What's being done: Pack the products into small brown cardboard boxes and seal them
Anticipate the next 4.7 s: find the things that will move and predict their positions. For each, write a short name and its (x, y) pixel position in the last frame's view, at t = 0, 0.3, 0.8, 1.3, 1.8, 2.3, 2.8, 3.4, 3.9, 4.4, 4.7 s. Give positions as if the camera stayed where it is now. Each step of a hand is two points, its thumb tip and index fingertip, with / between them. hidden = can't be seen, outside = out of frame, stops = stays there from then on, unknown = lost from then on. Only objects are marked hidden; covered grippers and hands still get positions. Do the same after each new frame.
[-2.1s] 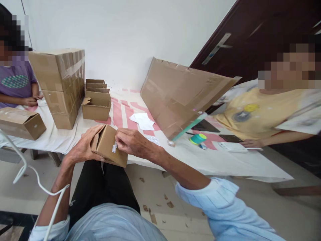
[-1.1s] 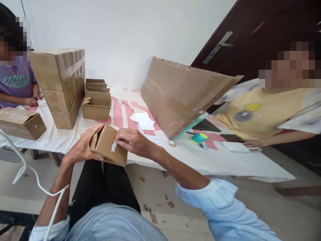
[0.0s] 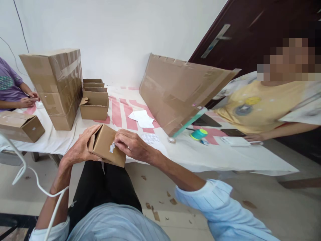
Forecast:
small brown cardboard box: (107, 145) (108, 146) (112, 145) (114, 143) (91, 133) (89, 131) stops
small white sticker label: (112, 148) (113, 149) (118, 149) (123, 149) (138, 142) (127, 145) (121, 156) (123, 157) (123, 155) (126, 154) (131, 155)
left hand: (104, 161)/(102, 126) (105, 163)/(103, 126) (109, 161)/(108, 125) (112, 160)/(111, 124) (90, 139)/(81, 114) (85, 139)/(80, 130) (126, 154)/(120, 158) (125, 159)/(122, 164) (126, 158)/(123, 161) (130, 157)/(127, 160) (133, 159)/(132, 161)
right hand: (116, 142)/(116, 147) (119, 144)/(119, 150) (126, 147)/(126, 152) (133, 150)/(133, 155) (140, 142)/(141, 144) (132, 146)/(135, 149) (125, 154)/(128, 158) (123, 155)/(126, 156) (124, 156)/(122, 156) (128, 153)/(128, 156) (134, 154)/(134, 159)

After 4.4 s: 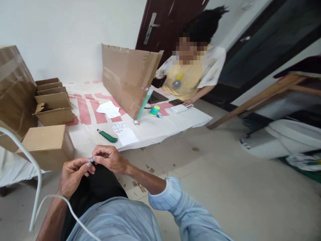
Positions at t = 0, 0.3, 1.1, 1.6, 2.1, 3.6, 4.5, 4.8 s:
small white sticker label: (91, 160) (99, 157) (106, 164) (106, 160) (105, 162) hidden hidden hidden
left hand: (94, 162)/(94, 165) (101, 161)/(101, 163) (113, 164)/(110, 164) (107, 165)/(109, 160) (106, 169)/(109, 160) (105, 177)/(102, 151) (107, 173)/(108, 159) (108, 174)/(111, 162)
right hand: (91, 159)/(94, 161) (100, 156)/(102, 160) (128, 129)/(127, 131) (126, 131)/(126, 132) (127, 131)/(125, 130) (99, 157)/(98, 160) (126, 130)/(127, 133) (130, 128)/(129, 131)

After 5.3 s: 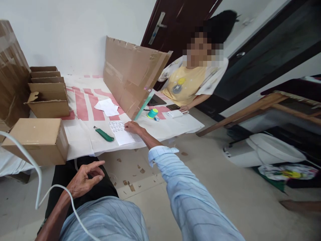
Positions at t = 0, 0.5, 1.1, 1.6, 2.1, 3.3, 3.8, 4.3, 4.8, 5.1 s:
small brown cardboard box: (37, 141) (37, 141) (37, 141) (37, 141) (40, 150) (87, 144) (75, 141) (68, 143) (66, 144) (68, 148)
green utility knife: (104, 134) (104, 134) (104, 134) (104, 134) (100, 135) (105, 127) (98, 129) (95, 131) (92, 137) (91, 136)
left hand: (102, 176)/(107, 163) (100, 179)/(106, 165) (45, 174)/(46, 167) (41, 159)/outside (36, 157)/(17, 143) (75, 156)/(70, 133) (63, 154)/(56, 145) (55, 153)/(48, 144) (52, 164)/(38, 136) (54, 164)/(38, 140)
right hand: (127, 129)/(126, 131) (126, 129)/(125, 130) (125, 132)/(124, 133) (118, 132)/(118, 132) (101, 138)/(102, 135) (102, 130)/(105, 136) (95, 131)/(96, 134) (91, 132)/(93, 135) (87, 135)/(90, 138) (88, 137)/(92, 140)

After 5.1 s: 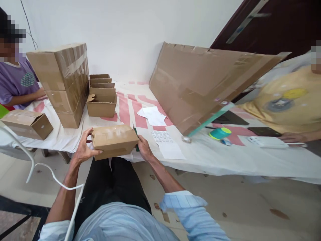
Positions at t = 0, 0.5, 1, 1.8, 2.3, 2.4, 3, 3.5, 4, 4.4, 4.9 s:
small brown cardboard box: (115, 141) (110, 140) (111, 135) (110, 139) (108, 141) (108, 142) (108, 141) (109, 139) (109, 136) (108, 136) (106, 136)
green utility knife: (136, 137) (134, 132) (129, 117) (134, 126) (109, 135) (103, 137) (103, 134) (139, 122) (142, 141) stops
left hand: (102, 151)/(93, 128) (94, 130)/(87, 128) (94, 122)/(96, 131) (97, 152)/(92, 132) (100, 157)/(95, 140) (100, 157)/(96, 138) (99, 155)/(94, 135) (95, 152)/(92, 131) (93, 150)/(91, 124) (92, 148)/(90, 124) (97, 150)/(90, 125)
right hand: (133, 136)/(135, 140) (131, 130)/(132, 134) (123, 116)/(128, 122) (134, 126)/(134, 130) (115, 134)/(114, 137) (111, 135)/(112, 139) (106, 134)/(115, 134) (140, 121)/(142, 123) (132, 126)/(129, 126) (123, 149)/(121, 150) (115, 140)/(114, 145)

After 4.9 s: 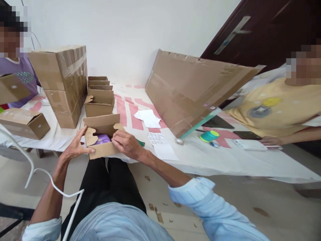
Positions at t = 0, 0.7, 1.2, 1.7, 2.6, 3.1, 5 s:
small brown cardboard box: (104, 137) (107, 137) (111, 135) (111, 136) (111, 136) (111, 136) (99, 107)
purple packet: (102, 139) (102, 139) (113, 115) (107, 103) (105, 107) (108, 91) hidden
left hand: (95, 150)/(88, 125) (94, 150)/(88, 126) (97, 141)/(92, 121) (101, 111)/(91, 92) (104, 110)/(101, 102) (105, 98)/(98, 81) (91, 115)/(94, 113)
right hand: (112, 141)/(111, 145) (107, 138)/(106, 139) (123, 105)/(123, 111) (118, 103)/(116, 94) (111, 106)/(109, 105) (117, 91)/(114, 90) unknown

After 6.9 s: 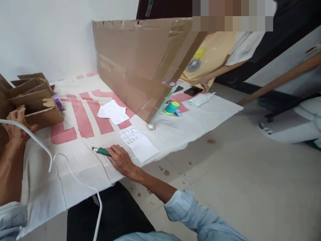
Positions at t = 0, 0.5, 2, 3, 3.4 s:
small brown cardboard box: (38, 110) (45, 124) stops
green utility knife: (103, 151) (113, 155) (114, 157) (119, 158) (118, 156)
small brown taped cardboard box: outside outside (27, 215) (72, 195) (69, 200)
left hand: (36, 125)/(25, 108) (48, 162)/(44, 154) (60, 221)/(36, 207) (71, 233)/(31, 202) (72, 234)/(39, 217)
right hand: (109, 157)/(105, 151) (117, 159)/(115, 154) (117, 160)/(116, 155) stops

